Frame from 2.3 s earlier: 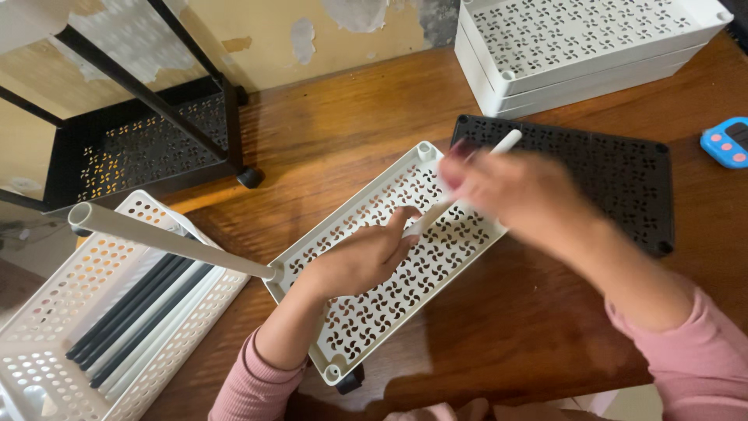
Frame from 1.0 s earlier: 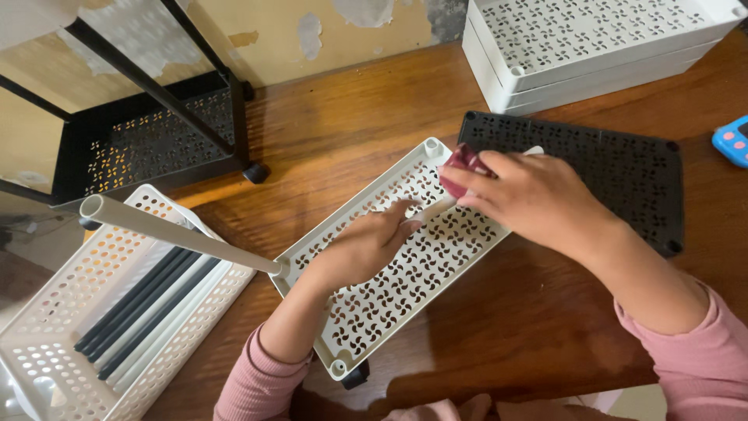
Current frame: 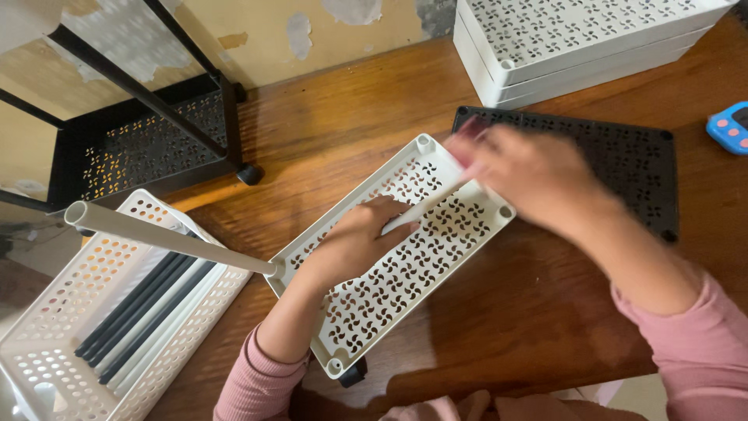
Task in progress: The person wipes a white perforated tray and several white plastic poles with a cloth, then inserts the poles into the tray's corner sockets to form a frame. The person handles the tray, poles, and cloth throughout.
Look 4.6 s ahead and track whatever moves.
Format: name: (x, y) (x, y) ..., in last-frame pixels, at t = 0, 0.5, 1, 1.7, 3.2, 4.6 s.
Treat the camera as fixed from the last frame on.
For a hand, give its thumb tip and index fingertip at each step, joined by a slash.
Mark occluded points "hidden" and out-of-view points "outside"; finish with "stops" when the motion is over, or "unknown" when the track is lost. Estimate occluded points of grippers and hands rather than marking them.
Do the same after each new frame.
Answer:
white plastic pole: (444, 192) (456, 174) (453, 180) (451, 184) (465, 176) (455, 181)
maroon checked cloth: (467, 140) (486, 124) (491, 118) (440, 167) (504, 118) (475, 127)
left hand: (422, 227)/(418, 210) (403, 215)/(411, 198) (421, 237)/(412, 196) (421, 229)/(415, 219) (411, 224)/(404, 230) (414, 233)/(407, 236)
right hand: (472, 172)/(463, 165) (483, 149)/(475, 125) (487, 144)/(477, 117) (451, 176)/(439, 172) (498, 138)/(492, 106) (466, 157)/(455, 133)

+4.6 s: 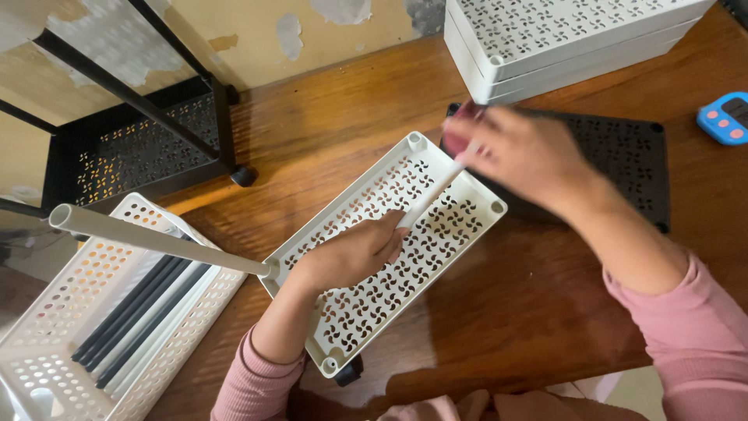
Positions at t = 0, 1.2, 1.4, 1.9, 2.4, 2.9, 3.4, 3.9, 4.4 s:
maroon checked cloth: (463, 129) (453, 150) (410, 203) (397, 205) (451, 152) (488, 134) (489, 152) (436, 172) (400, 204)
left hand: (404, 235)/(398, 238) (405, 234)/(404, 216) (415, 239)/(406, 218) (408, 235)/(400, 211) (409, 236)/(389, 225) (399, 225)/(396, 211) (394, 220)/(397, 202) (404, 229)/(401, 210) (412, 247)/(408, 228)
right hand: (454, 159)/(443, 136) (460, 162)/(446, 131) (421, 206)/(412, 183) (413, 214)/(410, 190) (450, 168)/(458, 151) (484, 153)/(495, 134) (502, 176)/(509, 159) (448, 185)/(441, 170) (402, 212)/(401, 198)

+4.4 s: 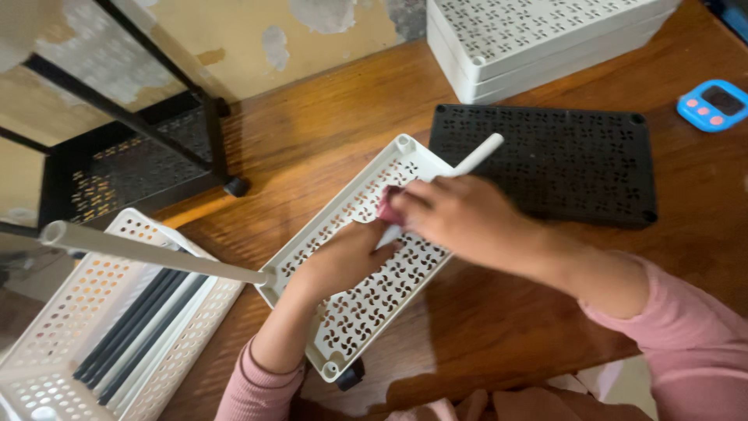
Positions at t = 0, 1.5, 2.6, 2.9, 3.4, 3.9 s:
white plastic pole: (444, 184) (448, 179) (346, 126) (356, 107) (363, 87) (403, 51)
maroon checked cloth: (393, 205) (391, 201) (501, 116) (500, 126) (494, 130) (479, 145)
left hand: (407, 247)/(402, 229) (389, 234)/(393, 201) (331, 104)/(319, 112) (352, 68)/(323, 89) (356, 22)/(346, 15) outside/(439, 1)
right hand: (395, 212)/(394, 199) (403, 207)/(401, 190) (495, 140)/(510, 97) (496, 147)/(506, 107) (491, 153)/(498, 113) (479, 166)/(483, 127)

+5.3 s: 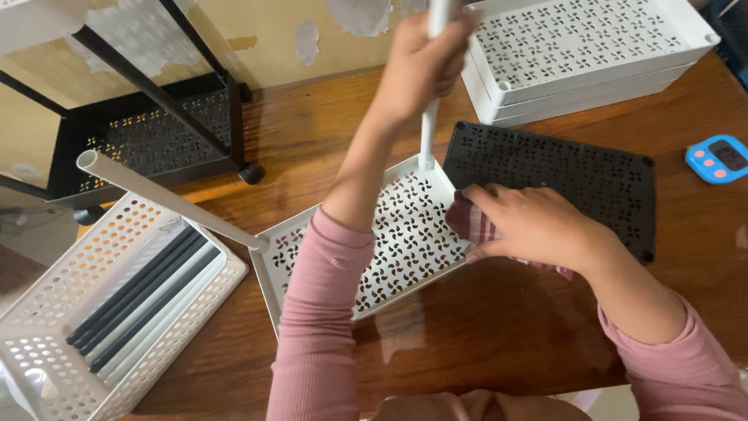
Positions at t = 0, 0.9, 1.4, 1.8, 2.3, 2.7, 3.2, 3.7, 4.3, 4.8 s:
white perforated tray with wheels: (376, 246) (377, 241) (378, 253) (367, 261) stops
white plastic pole: (435, 82) (438, 79) (455, 89) (455, 89) (445, 94) (440, 89) (437, 103) (444, 97) (441, 98) (452, 107)
white plastic pole: (173, 202) (173, 202) (173, 202) (173, 202) (198, 200) (193, 190) (200, 196) (199, 196) (204, 197) (194, 195)
maroon checked cloth: (477, 220) (481, 226) (486, 245) (491, 214) (436, 196) (394, 277) stops
left hand: (462, 28)/(471, 43) (464, 38)/(471, 51) (421, 165)/(398, 101) (210, 215)/(146, 202) (236, 207)/(241, 199) (239, 199)/(247, 212) (241, 197)/(247, 228) (238, 199)/(245, 231) (242, 200)/(245, 231) (234, 199)/(242, 230)
right hand: (470, 255)/(468, 188) (471, 256)/(471, 193) (474, 270)/(480, 212) (473, 212)/(483, 111) (440, 186)/(440, 70) (431, 191)/(461, 108) (452, 47)/(463, 86) (416, 84)/(426, 113) (416, 119)/(441, 135) (427, 106)/(440, 133)

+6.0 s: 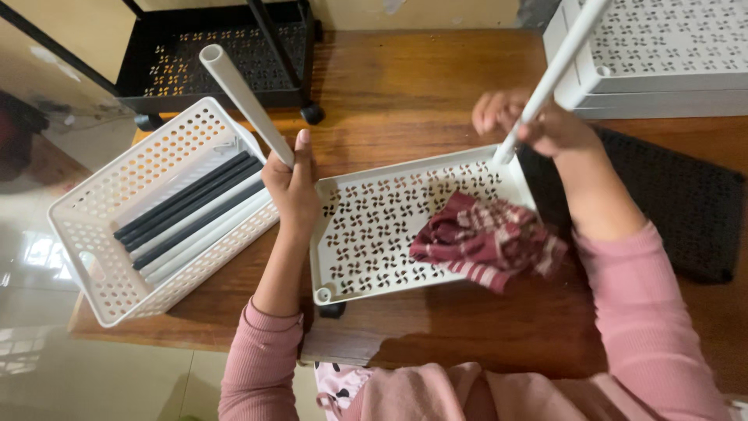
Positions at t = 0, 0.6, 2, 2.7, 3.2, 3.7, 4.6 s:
white plastic pole: (552, 77) (557, 91) (571, 68) stops
white plastic pole: hidden hidden hidden hidden (225, 201) (388, 175) (430, 158)
maroon checked cloth: (486, 241) (486, 241) (430, 268) (418, 270) (408, 276) (425, 258) (451, 114)
left hand: (304, 136)/(305, 169) (304, 137)/(307, 171) (217, 212)/(211, 200) (223, 223)/(210, 205) (233, 215)/(238, 195) (399, 198)/(405, 156) (407, 210)/(411, 162)
right hand: (516, 122)/(504, 129) (516, 92)/(523, 135) (463, 280)/(452, 214) (441, 307)/(423, 240) (432, 290)/(438, 225) (446, 264)/(448, 224) (467, 139)/(458, 117)

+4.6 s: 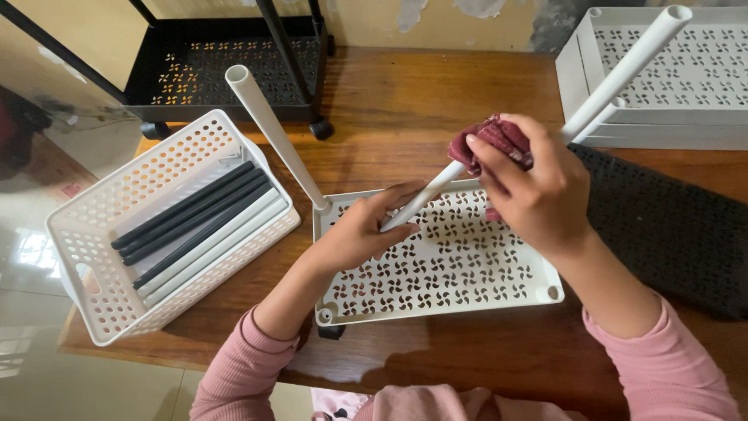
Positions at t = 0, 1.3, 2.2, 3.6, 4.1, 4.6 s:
white plastic pole: (444, 178) (449, 154) (453, 150) (463, 156) (457, 173) (462, 175)
maroon checked cloth: (491, 146) (424, 220) (416, 235) (455, 203) (495, 164) (518, 149)
left hand: (418, 229)/(424, 180) (375, 187)/(412, 215) (368, 206)/(418, 185) (391, 190)/(426, 216) (422, 226)/(435, 214) (418, 241)/(436, 205)
right hand: (483, 160)/(476, 138) (415, 217)/(416, 204) (407, 246)/(403, 226) (431, 218)/(419, 198) (477, 166)/(468, 145) (485, 145)/(483, 121)

